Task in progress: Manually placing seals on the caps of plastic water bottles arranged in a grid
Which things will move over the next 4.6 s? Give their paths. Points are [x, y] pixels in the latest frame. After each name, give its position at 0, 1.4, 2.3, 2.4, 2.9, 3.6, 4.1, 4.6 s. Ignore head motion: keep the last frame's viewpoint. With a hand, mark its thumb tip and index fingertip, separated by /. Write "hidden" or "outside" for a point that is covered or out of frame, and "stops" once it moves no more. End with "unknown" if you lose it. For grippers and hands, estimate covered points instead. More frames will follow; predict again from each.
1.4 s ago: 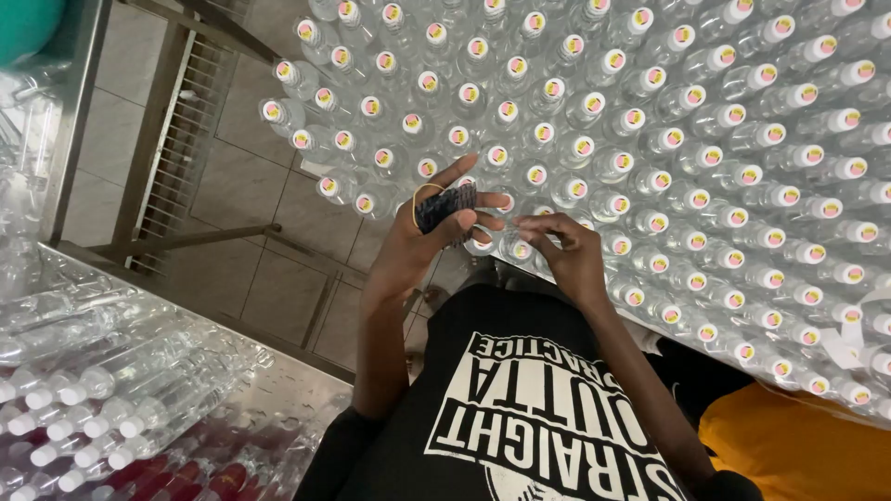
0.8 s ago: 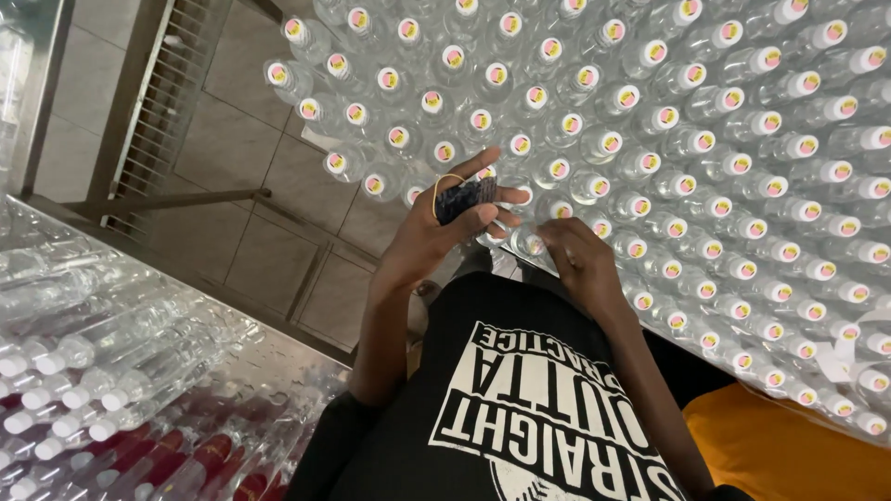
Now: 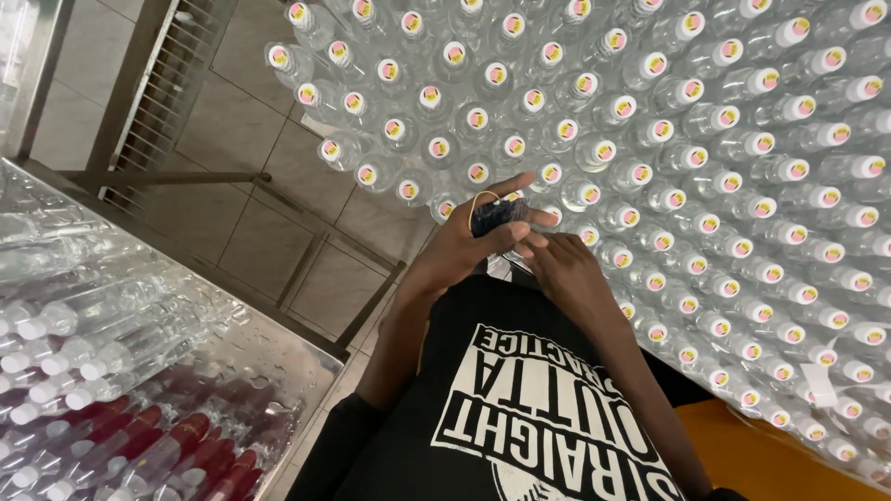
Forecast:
bundle of plastic seals with rubber band: [497, 216] [506, 223] [603, 282] [621, 286] [669, 278] [531, 202] [484, 162] [522, 169]
clear plastic cap seal: hidden hidden hidden hidden hidden [608, 224] [575, 196] [559, 210]
left hand: [524, 231]/[532, 175] [533, 230]/[537, 179] [634, 295]/[636, 243] [650, 302]/[647, 268] [716, 291]/[690, 255] [548, 217]/[567, 175] [504, 170]/[519, 131] [541, 180]/[556, 144]
right hand: [527, 256]/[526, 243] [515, 260]/[504, 238] [620, 305]/[636, 269] [654, 296]/[666, 274] [685, 278]/[692, 262] [628, 242]/[636, 228] [583, 203]/[581, 191] [553, 222]/[556, 215]

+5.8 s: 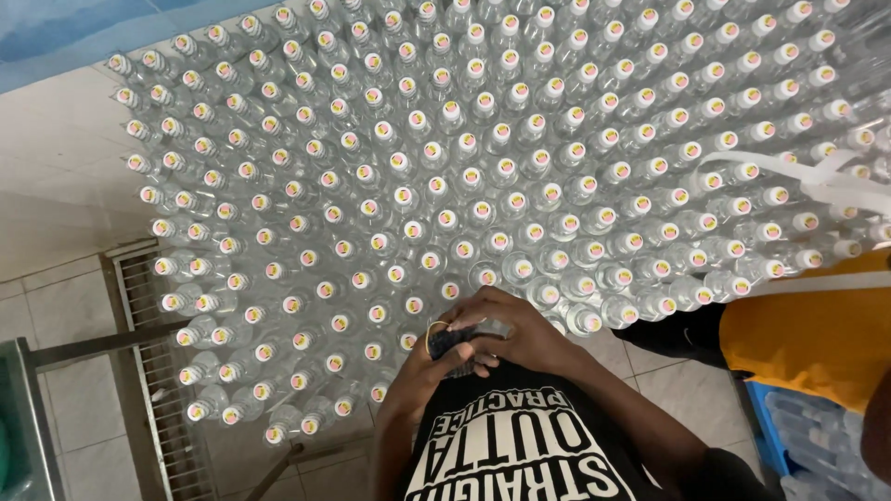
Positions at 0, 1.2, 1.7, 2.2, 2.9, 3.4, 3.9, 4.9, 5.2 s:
bundle of plastic seals with rubber band: [454, 345] [368, 356] [367, 360] [369, 356] [412, 325] [405, 328] [435, 347] [378, 359] [381, 356]
left hand: [471, 345]/[476, 320] [380, 354]/[377, 311] [377, 357]/[373, 316] [379, 353]/[374, 313] [419, 338]/[418, 290] [405, 339]/[412, 289] [445, 349]/[446, 304] [387, 356]/[385, 318] [390, 352]/[390, 313]
right hand: [467, 343]/[456, 326] [457, 277]/[443, 271] [447, 293]/[446, 286] [446, 300]/[447, 296] [475, 286]/[459, 268] [470, 293]/[438, 281] [455, 351]/[445, 321] [426, 261]/[425, 254] [434, 277]/[435, 271]

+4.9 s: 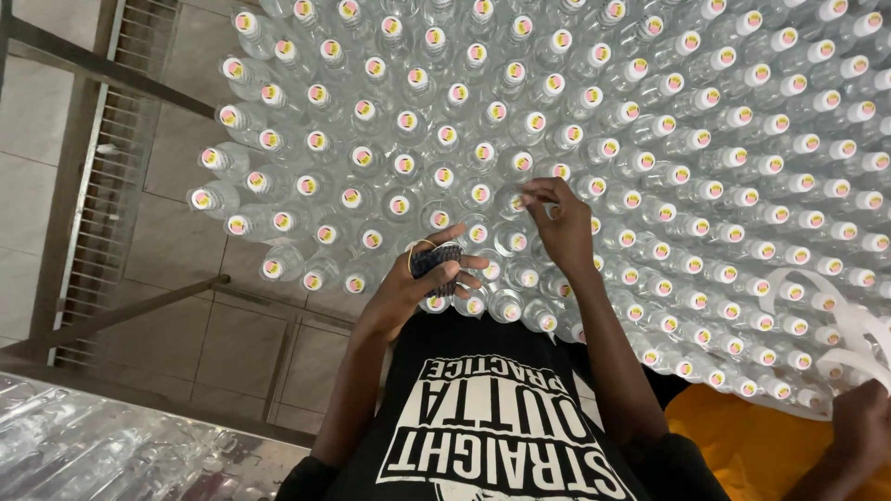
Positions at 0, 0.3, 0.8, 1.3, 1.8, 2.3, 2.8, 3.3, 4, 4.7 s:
bundle of plastic seals with rubber band: [437, 263] [444, 262] [461, 262] [494, 281] [473, 262] [453, 258] [449, 256] [450, 256] [463, 253] [501, 286]
clear plastic cap seal: hidden hidden hidden hidden [541, 169] [523, 135] [524, 159] [519, 160] [516, 161] hidden
left hand: [454, 266]/[463, 227] [461, 264]/[472, 225] [478, 263]/[488, 226] [516, 289]/[534, 252] [489, 262]/[505, 231] [468, 259]/[484, 230] [466, 256]/[482, 226] [468, 253]/[483, 223] [478, 250]/[495, 220] [518, 287]/[538, 261]
right hand: [521, 197]/[525, 189] [516, 216]/[523, 211] [521, 220]/[519, 191] [518, 283]/[522, 258] [551, 170]/[551, 155] [534, 138]/[526, 127] [522, 169]/[533, 158] [513, 175]/[517, 155] [516, 176]/[513, 157] [523, 282]/[528, 259]

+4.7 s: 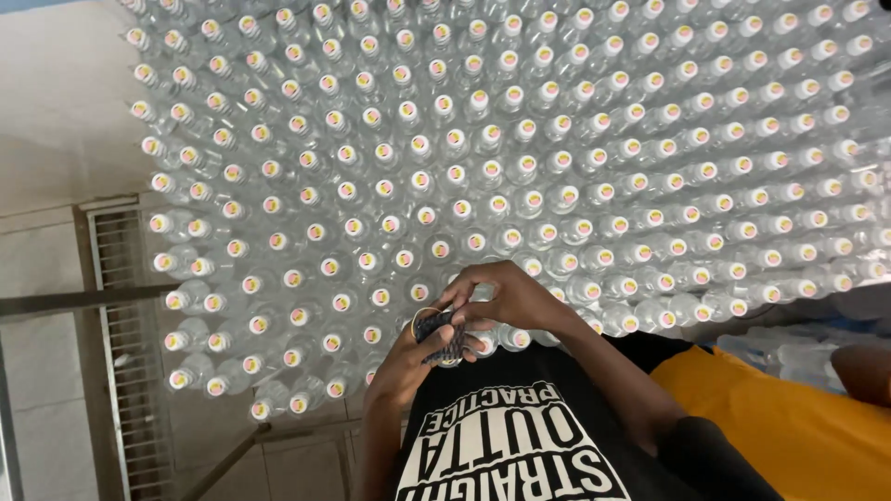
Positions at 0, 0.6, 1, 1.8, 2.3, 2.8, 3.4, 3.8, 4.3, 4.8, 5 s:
bundle of plastic seals with rubber band: [439, 334] [418, 329] [383, 345] [390, 337] [433, 324] [425, 325] [394, 341] [396, 336] [425, 314] [421, 324] [409, 332]
clear plastic cap seal: hidden [465, 246] [414, 162] [422, 178] hidden hidden hidden hidden hidden hidden hidden
left hand: [451, 329]/[463, 296] [425, 326]/[434, 290] [387, 335]/[393, 298] [392, 329]/[400, 294] [439, 318]/[445, 290] [431, 318]/[445, 279] [395, 331]/[401, 293] [399, 325]/[406, 289] [425, 308]/[428, 267] [428, 317]/[445, 288] [412, 324]/[429, 278]
right hand: [454, 322]/[447, 301] [479, 252]/[469, 240] [431, 161]/[414, 151] [429, 191]/[416, 166] [443, 328]/[421, 300] [443, 291]/[423, 265] [420, 144]/[408, 135] [419, 161]/[408, 134] [441, 308]/[421, 272] [431, 315]/[409, 291] [420, 306]/[404, 292]

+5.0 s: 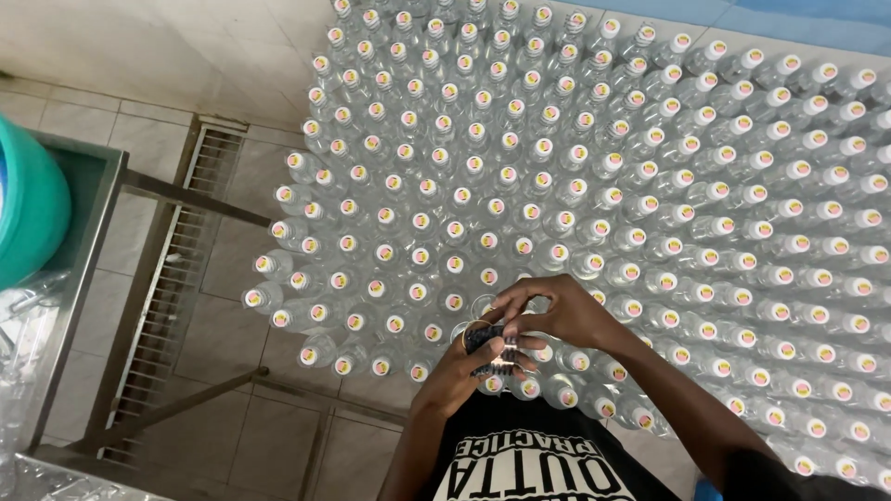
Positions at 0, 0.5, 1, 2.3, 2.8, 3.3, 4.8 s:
bundle of plastic seals with rubber band: [490, 347] [466, 350] [453, 344] [518, 376] [528, 373] [457, 333] [522, 389]
left hand: [502, 341]/[521, 305] [474, 340]/[490, 307] [461, 334]/[479, 305] [535, 380]/[555, 345] [544, 380]/[567, 349] [468, 329]/[484, 299] [540, 398]/[559, 365]
right hand: [506, 327]/[495, 308] [570, 129]/[557, 121] [536, 154]/[544, 145] [533, 382]/[532, 350] [559, 379]/[572, 356] [548, 376]/[542, 370] [546, 397]/[557, 379]

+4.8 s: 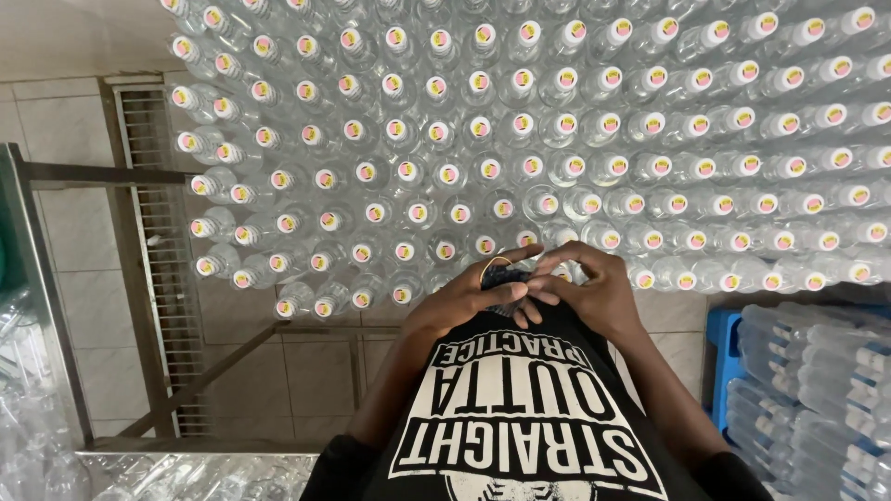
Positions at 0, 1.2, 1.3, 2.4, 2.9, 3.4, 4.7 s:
bundle of plastic seals with rubber band: [504, 285] [453, 256] [454, 256] [511, 276] [513, 280] [462, 247] [465, 229]
clear plastic cap seal: hidden hidden hidden hidden [547, 260] [535, 198] [532, 202]
left hand: [524, 290]/[541, 249] [465, 255]/[472, 217] [465, 255]/[472, 217] [527, 281]/[542, 254] [528, 281]/[550, 248] [474, 241]/[490, 203] [471, 221]/[495, 175]
right hand: [533, 286]/[542, 265] [520, 252]/[520, 237] [521, 252]/[524, 239] [518, 285]/[521, 249] [551, 268]/[556, 237] [550, 200]/[543, 194] [544, 222]/[533, 200]

